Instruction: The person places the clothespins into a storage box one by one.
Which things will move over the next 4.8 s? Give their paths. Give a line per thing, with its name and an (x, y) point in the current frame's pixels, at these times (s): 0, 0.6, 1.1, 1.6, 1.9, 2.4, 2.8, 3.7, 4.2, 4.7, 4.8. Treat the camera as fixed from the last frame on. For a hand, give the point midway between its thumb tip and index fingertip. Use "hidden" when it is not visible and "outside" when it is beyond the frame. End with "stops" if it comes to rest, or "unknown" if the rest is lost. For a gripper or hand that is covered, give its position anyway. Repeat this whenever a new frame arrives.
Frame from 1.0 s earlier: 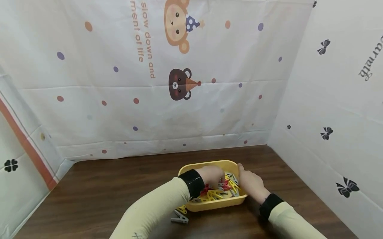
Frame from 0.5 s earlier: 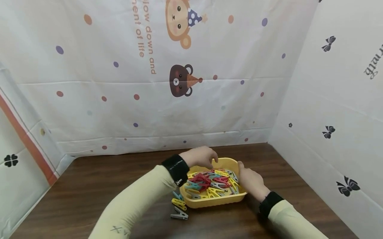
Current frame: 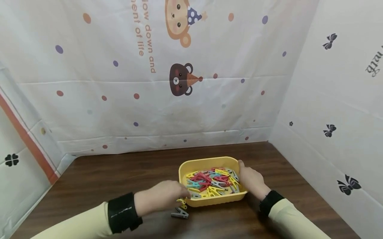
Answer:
grey clothespin: (180, 213) (183, 214) (192, 187) hidden hidden hidden hidden hidden hidden hidden hidden
yellow clothespin: (181, 203) (181, 203) (181, 203) (181, 203) (181, 203) (181, 203) (181, 203) (178, 201) (179, 205) (172, 206) (174, 193)
left hand: (188, 205) (184, 218) (193, 194) (219, 173) (216, 182) (212, 190) (202, 182) (178, 206) (179, 208) (172, 209) (174, 198)

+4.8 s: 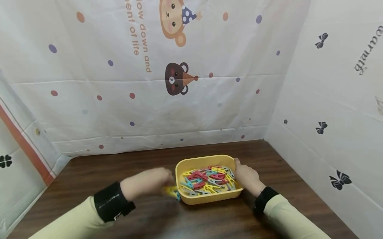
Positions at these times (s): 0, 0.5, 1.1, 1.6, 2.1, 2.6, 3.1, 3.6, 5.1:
blue clothespin: (177, 195) (177, 195) (177, 195) (177, 195) (177, 195) (176, 194) (172, 198) (175, 163) hidden
left hand: (171, 196) (203, 164) (211, 181) (212, 174) (179, 186) (173, 199) (172, 203) (178, 167) unknown

